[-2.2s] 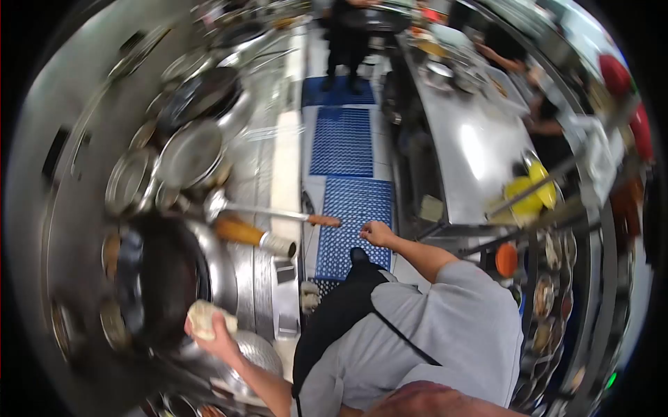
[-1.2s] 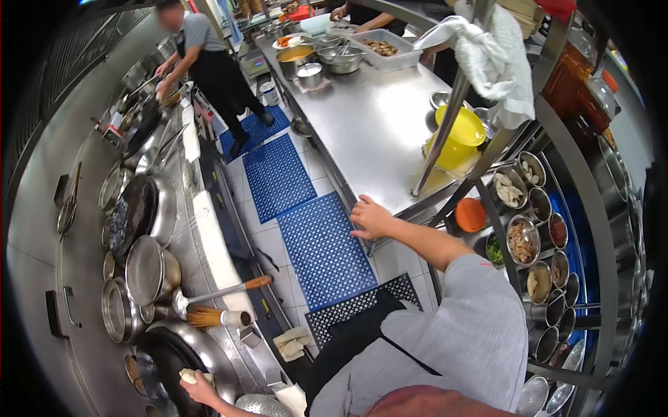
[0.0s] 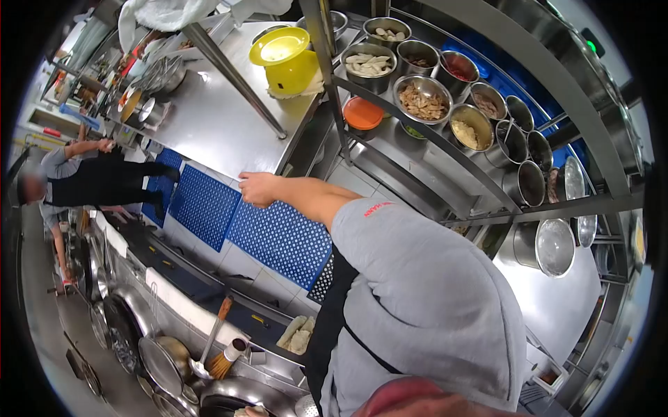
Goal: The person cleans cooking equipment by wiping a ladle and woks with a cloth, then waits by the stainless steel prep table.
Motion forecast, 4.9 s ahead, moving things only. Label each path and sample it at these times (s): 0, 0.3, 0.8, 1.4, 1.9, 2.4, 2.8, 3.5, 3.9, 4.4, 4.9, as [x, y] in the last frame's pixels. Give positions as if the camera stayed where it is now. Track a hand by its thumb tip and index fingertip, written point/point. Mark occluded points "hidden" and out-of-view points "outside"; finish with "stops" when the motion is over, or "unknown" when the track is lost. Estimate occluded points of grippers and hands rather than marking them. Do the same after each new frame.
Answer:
right hand: [257, 204]/[255, 197] [256, 205]/[256, 198] [257, 209]/[257, 199] [253, 207]/[254, 201] [253, 209]/[253, 202] [271, 207]/[258, 202] [265, 207]/[258, 201] [263, 205]/[260, 200] [259, 203]/[258, 198] stops

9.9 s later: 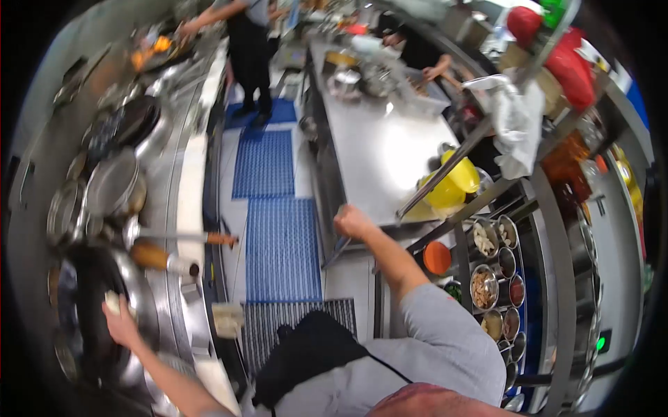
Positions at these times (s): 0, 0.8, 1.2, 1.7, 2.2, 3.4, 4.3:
white folded cloth: [113, 302] [194, 316] [196, 302] hidden hidden hidden hidden
left hand: [121, 296]/[103, 299] [205, 322]/[183, 313] [234, 259]/[224, 245] [227, 282]/[224, 281] [273, 201]/[276, 201] [361, 155]/[362, 154] [411, 150]/[411, 150]
right hand: [341, 225]/[344, 224] [338, 225]/[344, 223] [333, 228]/[342, 224] [333, 225]/[337, 222] [362, 202]/[362, 200] [354, 183]/[358, 190] [325, 120]/[320, 127]

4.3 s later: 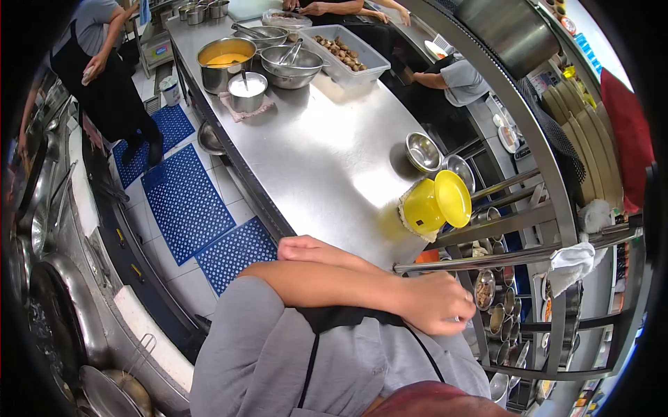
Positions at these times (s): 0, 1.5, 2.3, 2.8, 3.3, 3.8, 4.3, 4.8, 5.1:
left hand: [459, 324]/[457, 318] [452, 324]/[446, 320] [448, 319]/[442, 315] [447, 321]/[440, 317] [448, 321]/[438, 316] [457, 321]/[452, 319] [448, 313]/[444, 311] [431, 295]/[426, 291] [345, 220]/[349, 192]
right hand: [285, 254]/[281, 263] [266, 266]/[260, 267] [269, 266]/[261, 269] [267, 263]/[259, 269] [272, 276]/[275, 279] [258, 257]/[247, 262] [274, 271]/[280, 275] [346, 262]/[347, 268] [382, 259]/[393, 246]

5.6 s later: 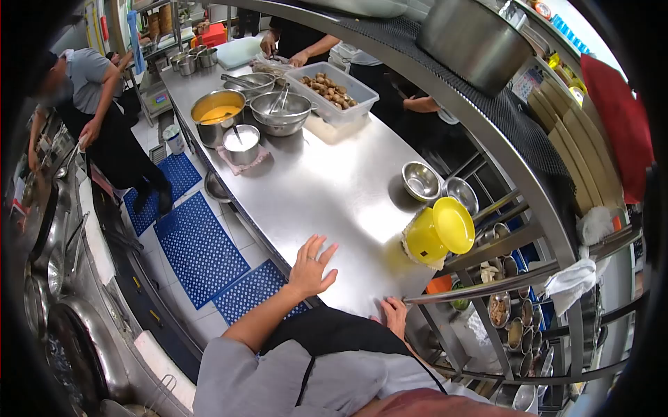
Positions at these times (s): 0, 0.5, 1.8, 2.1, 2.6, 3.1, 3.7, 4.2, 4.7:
left hand: [334, 271]/[336, 246] [333, 270]/[335, 246] [328, 269]/[329, 246] [328, 268]/[329, 244] [327, 266]/[329, 239] [330, 268]/[332, 240] [326, 268]/[328, 245] [355, 311]/[347, 292] [363, 338]/[358, 323]

